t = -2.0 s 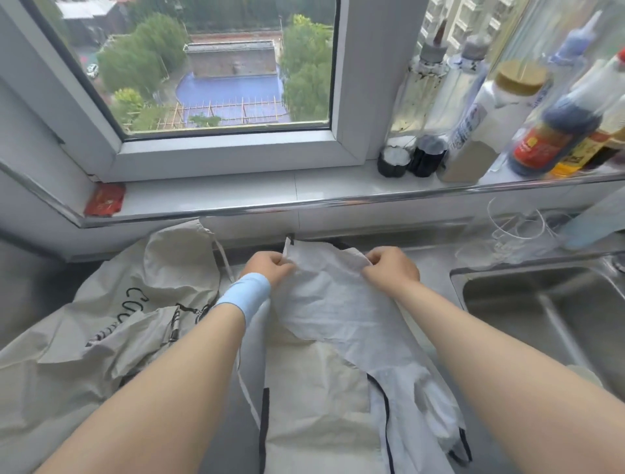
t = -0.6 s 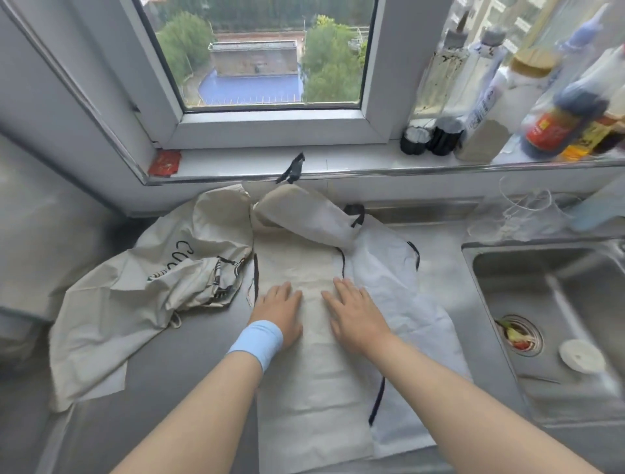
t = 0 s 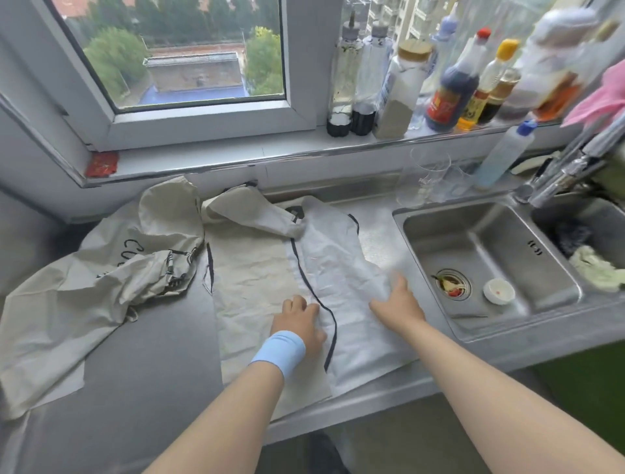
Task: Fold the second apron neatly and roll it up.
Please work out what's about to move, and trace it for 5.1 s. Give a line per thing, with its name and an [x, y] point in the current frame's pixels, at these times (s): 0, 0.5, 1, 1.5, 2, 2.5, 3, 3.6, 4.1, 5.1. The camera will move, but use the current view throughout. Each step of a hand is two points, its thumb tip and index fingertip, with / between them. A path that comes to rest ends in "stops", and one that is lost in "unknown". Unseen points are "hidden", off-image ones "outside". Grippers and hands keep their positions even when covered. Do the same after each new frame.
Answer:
beige apron with black straps: [298, 298] [270, 316] [260, 316] [255, 306] [258, 272] [249, 238] [254, 246] [254, 258] [258, 269] [251, 281]
left hand: [322, 330]/[316, 308] [303, 281]/[310, 298] [224, 350]/[234, 351] [251, 254]/[252, 253] [253, 207]/[273, 188] [204, 142]/[212, 131] [248, 189]/[253, 172] [220, 210]/[229, 199] [242, 256]/[260, 243] [205, 273]/[205, 279]
right hand: [375, 302]/[396, 282] [310, 323]/[311, 300] [278, 344]/[266, 320] [281, 229]/[276, 234] [269, 205]/[268, 205] [264, 130]/[268, 132] [290, 163]/[285, 151] [280, 215]/[264, 209] [277, 229]/[267, 222] [199, 255]/[207, 263]

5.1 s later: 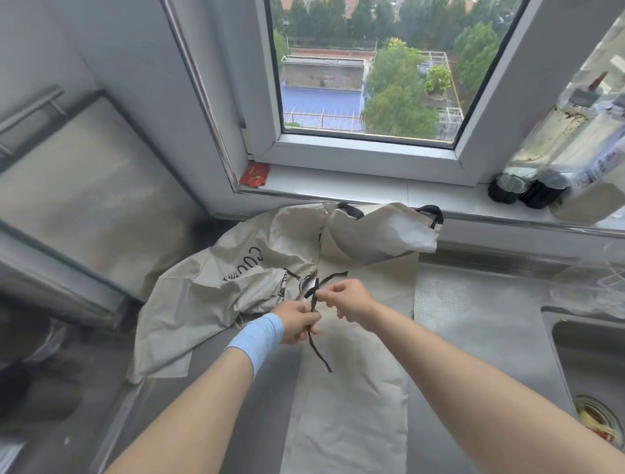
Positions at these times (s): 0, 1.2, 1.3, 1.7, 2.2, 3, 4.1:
beige apron with black straps: [361, 342] [360, 353] [358, 354] [359, 352] [360, 351] [354, 368] [366, 463]
left hand: [318, 315]/[317, 321] [289, 302]/[305, 303] [294, 310]/[302, 305] [297, 315]/[299, 322] [273, 311]/[281, 301] outside/[336, 443] outside/[340, 465]
right hand: [317, 294]/[322, 304] [345, 329]/[343, 305] [346, 334]/[339, 310] [346, 333]/[331, 314] [360, 337]/[336, 307] outside/[346, 464] outside

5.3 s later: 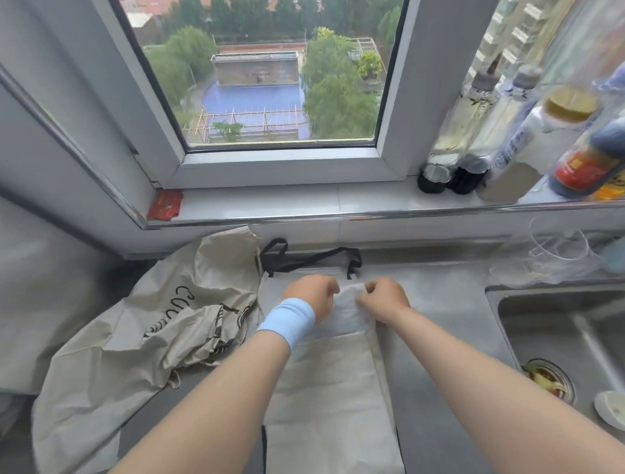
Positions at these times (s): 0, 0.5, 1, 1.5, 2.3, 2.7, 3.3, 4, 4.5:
beige apron with black straps: [327, 366] [332, 363] [330, 372] [327, 388] [319, 405] [320, 413] [320, 448] [312, 424] [313, 403]
left hand: [328, 290]/[339, 287] [340, 319]/[345, 289] [343, 312]/[347, 285] [306, 364]/[302, 341] [300, 473]/[305, 421] outside/[310, 454] outside [259, 388]/[259, 368] [292, 369]/[287, 332]
right hand: [360, 299]/[370, 302] [367, 299]/[371, 301] [370, 325]/[357, 322] [359, 353]/[357, 335] [368, 463]/[355, 422] outside/[349, 463] outside [348, 378]/[349, 370] [339, 328]/[328, 311]

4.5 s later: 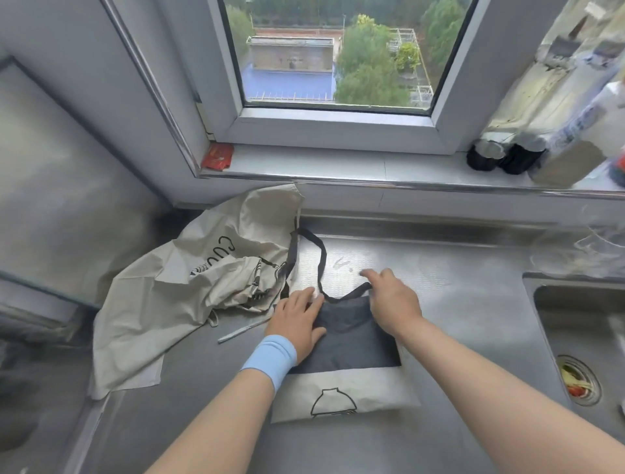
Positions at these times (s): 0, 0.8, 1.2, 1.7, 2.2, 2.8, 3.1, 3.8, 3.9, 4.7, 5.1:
beige apron with black straps: [342, 357] [336, 354] [332, 353] [332, 359] [332, 335] [337, 313] [331, 315] [323, 319] [322, 318] [329, 302] [328, 302]
left hand: [324, 323]/[321, 289] [327, 336]/[330, 320] [324, 356]/[313, 314] [315, 423]/[308, 363] [282, 327]/[284, 333] [321, 319]/[334, 293] [333, 324]/[333, 297] [298, 326]/[302, 317] [308, 338]/[297, 321] [302, 304]/[312, 305] [313, 324]/[317, 297]
right hand: [373, 291]/[362, 275] [340, 331]/[339, 296] [335, 363]/[331, 330] [370, 409]/[358, 367] [381, 336]/[381, 334] [351, 294]/[370, 282] [339, 311]/[327, 289] [339, 342]/[339, 315] [344, 340]/[346, 321] [352, 286]/[351, 288] [344, 298]/[339, 274]

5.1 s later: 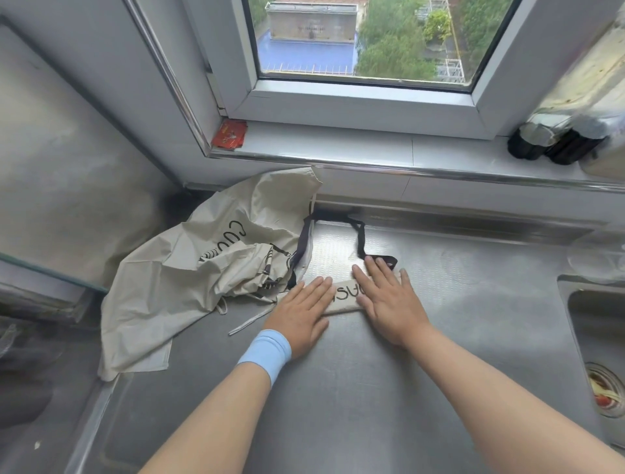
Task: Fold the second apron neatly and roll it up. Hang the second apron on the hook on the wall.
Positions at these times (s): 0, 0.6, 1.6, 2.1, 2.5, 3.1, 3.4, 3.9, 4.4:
beige apron with black straps: [342, 296] [336, 296] [342, 289] [339, 288] [341, 288] [332, 280] [313, 284] [286, 274] [245, 357]
left hand: [325, 318]/[330, 290] [326, 313]/[318, 288] [315, 293]/[322, 298] [326, 304]/[334, 275] [330, 306]/[336, 277] [311, 285]/[317, 290] [287, 296]/[293, 300] [269, 322]/[273, 339] outside/[284, 419]
right hand: [359, 293]/[355, 267] [347, 307]/[348, 299] [345, 278]/[359, 275] [347, 296]/[341, 267] [352, 295]/[357, 287] [343, 291]/[350, 278] [327, 302]/[332, 269] [320, 257]/[292, 214] [335, 310]/[297, 272]

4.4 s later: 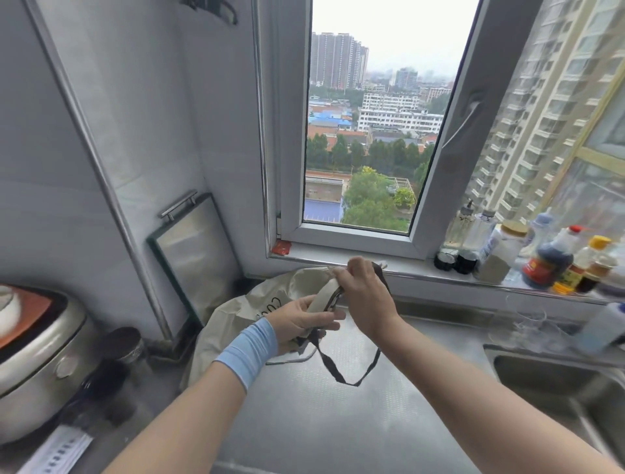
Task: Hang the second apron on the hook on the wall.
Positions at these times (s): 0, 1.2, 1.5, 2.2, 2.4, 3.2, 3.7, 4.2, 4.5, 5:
beige apron with black straps: [327, 296] [311, 258] [309, 235] [268, 221] [266, 224] [317, 283] [287, 244] [310, 291] [317, 346] [316, 390]
left hand: [341, 322]/[340, 316] [336, 283]/[330, 261] [332, 249]/[324, 251] [273, 198]/[281, 212] [280, 211]/[281, 225] [311, 303]/[315, 290] [307, 231]/[293, 258] [322, 290]/[320, 279] [323, 343]/[330, 329] [310, 382]/[316, 368]
right hand: [354, 289]/[342, 274] [300, 249]/[304, 255] [304, 223]/[304, 226] [309, 243]/[302, 237] [323, 245]/[315, 246] [334, 200]/[329, 198] [339, 254]/[344, 261] [322, 269]/[320, 279] [325, 328]/[323, 333] [319, 373]/[317, 375]

